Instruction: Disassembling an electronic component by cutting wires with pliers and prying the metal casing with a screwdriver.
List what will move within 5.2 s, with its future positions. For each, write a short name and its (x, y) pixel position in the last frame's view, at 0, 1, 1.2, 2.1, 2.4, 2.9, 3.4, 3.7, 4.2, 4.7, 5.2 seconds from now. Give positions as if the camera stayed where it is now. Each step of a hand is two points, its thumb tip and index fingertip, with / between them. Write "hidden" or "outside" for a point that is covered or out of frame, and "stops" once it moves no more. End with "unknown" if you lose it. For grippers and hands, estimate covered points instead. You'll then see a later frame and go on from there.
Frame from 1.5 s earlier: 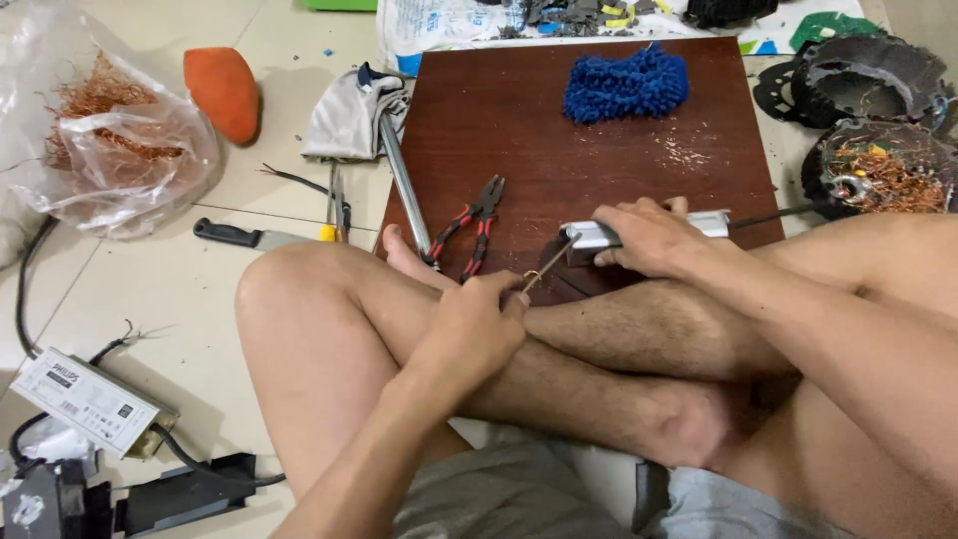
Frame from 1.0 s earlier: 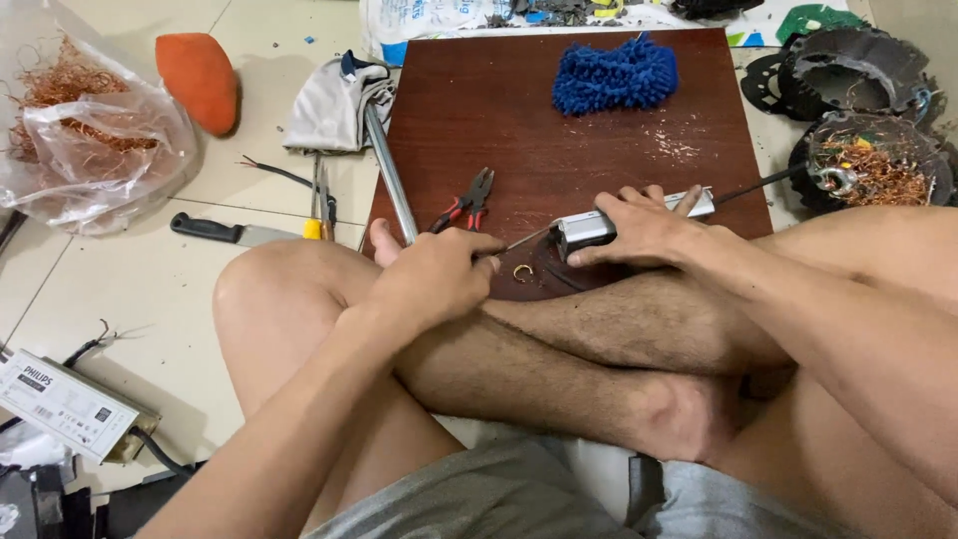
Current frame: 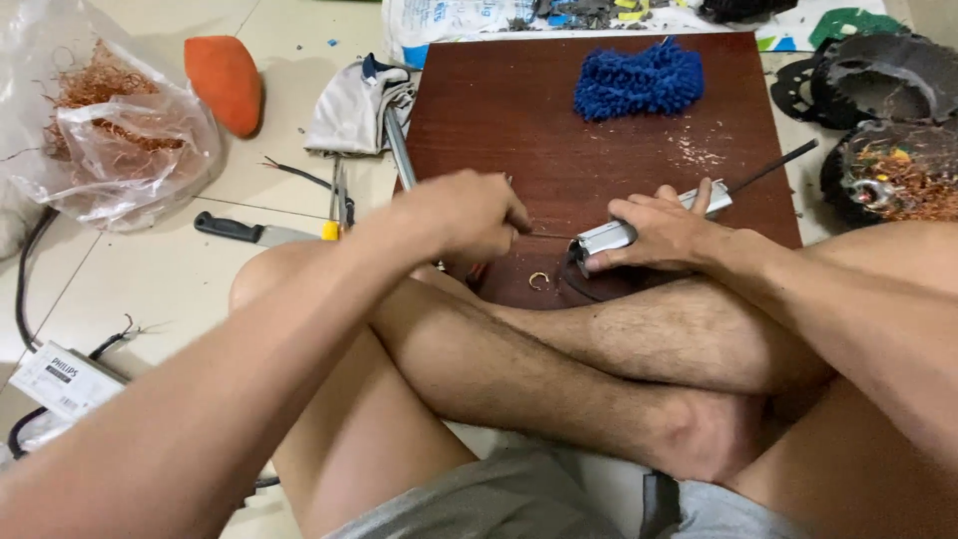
silver metal LED driver with black cables: (653, 222) (657, 232) (654, 230) (658, 244) (659, 246) (663, 247) (665, 245) (668, 246) (653, 243) stops
screwdriver with steel shaft: (524, 234) (540, 270) (547, 271) (565, 272) (561, 271) (577, 276) (593, 272) (575, 277) (546, 273) (544, 271) (560, 276)
left hand: (509, 236)/(528, 237) (531, 284)/(546, 287) (533, 291)/(555, 287) (562, 280)/(568, 311) (554, 274)/(545, 308) (570, 285)/(572, 323) (591, 275)/(608, 310) (573, 286)/(550, 308) (534, 302)/(522, 297) (530, 293)/(513, 294) (553, 284)/(532, 309)
right hand: (590, 264)/(617, 232) (586, 265)/(622, 233) (589, 256)/(621, 232) (606, 257)/(622, 236) (606, 256)/(621, 236) (608, 254)/(625, 234) (606, 253)/(625, 233) (605, 255)/(628, 232) (625, 262)/(626, 228) (614, 265)/(627, 237) (615, 263)/(628, 237)

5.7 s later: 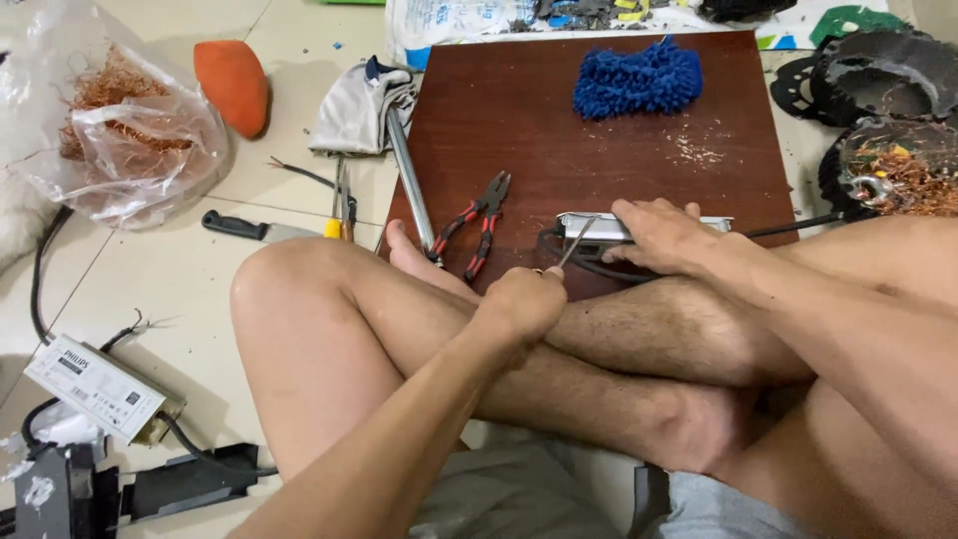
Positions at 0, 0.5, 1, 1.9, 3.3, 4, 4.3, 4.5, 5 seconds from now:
silver metal LED driver with black cables: (644, 234) (643, 234) (642, 235) (641, 231) (626, 234) stops
left hand: (549, 270)/(553, 320) (551, 275)/(531, 295) (551, 272)/(525, 294) (572, 276)/(549, 290) (570, 269)/(584, 309) (567, 265)/(574, 300) (562, 274)/(540, 300) (577, 274)/(582, 308) (574, 281)/(564, 307)

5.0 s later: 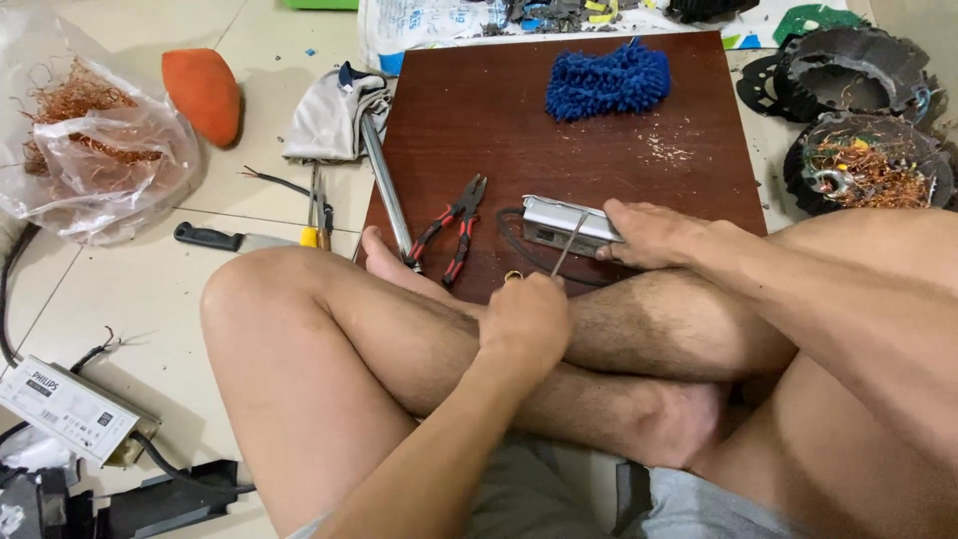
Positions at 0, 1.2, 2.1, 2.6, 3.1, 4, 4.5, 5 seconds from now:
silver metal LED driver with black cables: (606, 234) (594, 232) (589, 235) stops
screwdriver with steel shaft: (555, 271) (544, 273) (529, 265) (519, 270) (535, 269) (553, 267) (546, 269) (542, 264)
left hand: (556, 283)/(548, 309) (548, 295)/(526, 302) (518, 291)/(506, 289) (506, 291)/(492, 291) (534, 278)/(506, 303) (547, 273)/(540, 296) (543, 276)/(514, 305) (540, 276)/(515, 301)

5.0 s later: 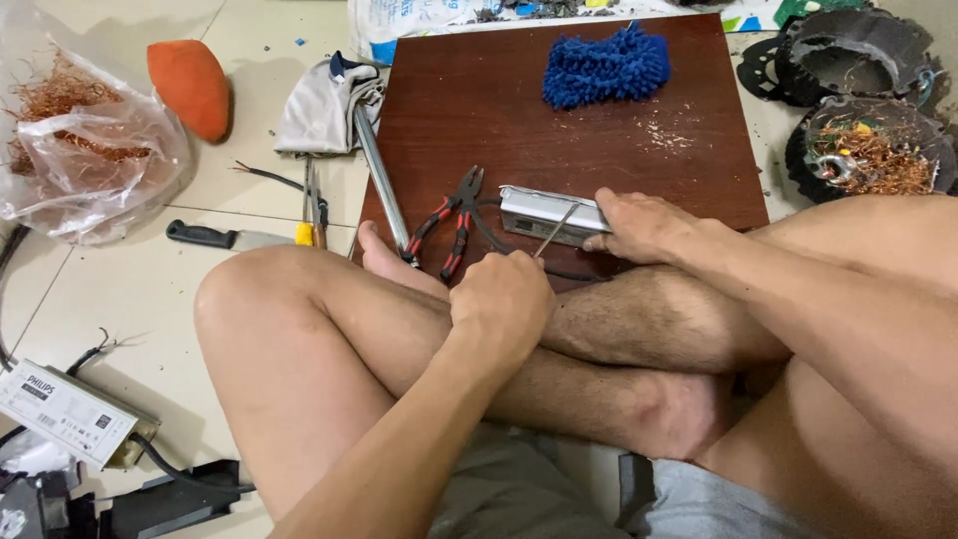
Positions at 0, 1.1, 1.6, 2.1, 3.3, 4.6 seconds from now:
silver metal LED driver with black cables: (582, 222) (582, 224) (535, 220) (573, 220) (577, 245) (568, 233)
screwdriver with steel shaft: (539, 253) (553, 263) (523, 269) (554, 262) (557, 279) (556, 266)
left hand: (536, 265)/(512, 291) (547, 274)/(525, 294) (527, 286)/(514, 283) (542, 302)/(543, 272) (540, 284)/(552, 317) (539, 282)/(531, 303)
right hand: (588, 247)/(611, 221) (595, 250)/(612, 222) (626, 241)/(645, 203) (625, 238)/(630, 192) (619, 260)/(616, 224) (605, 254)/(619, 222)

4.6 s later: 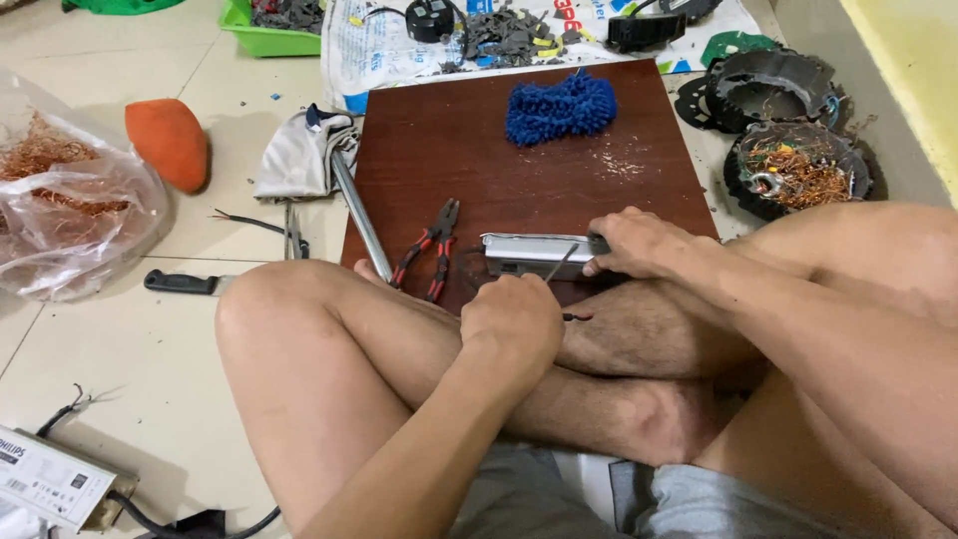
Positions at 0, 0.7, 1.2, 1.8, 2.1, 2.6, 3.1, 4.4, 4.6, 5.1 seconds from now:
silver metal LED driver with black cables: (549, 255) (545, 259) (551, 246) (543, 227) (541, 225) (541, 231) (541, 234) (538, 227) stops
screwdriver with steel shaft: (545, 281) (551, 295) (562, 276) (536, 249) (540, 251) (554, 258) (553, 264) (564, 258) (558, 265) (560, 266)
left hand: (530, 297)/(523, 317) (548, 304)/(537, 327) (557, 281)/(565, 313) (519, 268)/(511, 272) (522, 279)/(520, 284) (546, 266)/(557, 295) (547, 263)/(541, 293) (561, 257)/(562, 281) (564, 270)/(545, 293) (559, 284)/(544, 303)
right hand: (584, 271)/(594, 242) (586, 271)/(589, 247) (588, 263)/(593, 238) (597, 249)/(607, 223) (595, 242)/(602, 220) (594, 248)/(603, 227) (590, 254)/(600, 234) stops

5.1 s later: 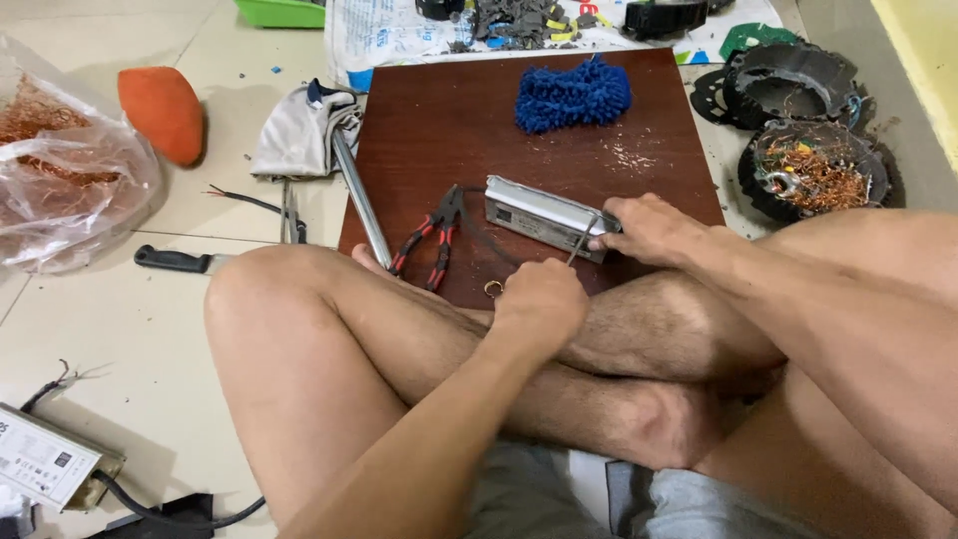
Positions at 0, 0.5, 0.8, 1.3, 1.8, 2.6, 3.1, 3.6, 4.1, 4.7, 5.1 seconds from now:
silver metal LED driver with black cables: (548, 219) (553, 217) (556, 219) (555, 212) (553, 213) (546, 215) (535, 235) stops
screwdriver with steel shaft: (569, 262) (565, 254) (576, 260) (572, 258) (577, 264) (548, 271) (553, 272) (562, 273) (564, 282) (570, 286) (574, 284)
left hand: (567, 281)/(551, 299) (560, 264)/(542, 283) (577, 269)/(559, 286) (557, 278)/(552, 294) (583, 267)/(560, 292) (545, 290)/(529, 292) (533, 302)/(527, 295) (547, 298)/(542, 300) (557, 293)/(564, 332) (564, 294)/(551, 324) (566, 287)/(577, 325)
right hand: (594, 245)/(607, 227) (609, 264)/(636, 242) (604, 258)/(627, 237) (598, 257)/(623, 234) (594, 259)/(622, 238) (597, 258)/(612, 238) (592, 267)/(603, 246) stops

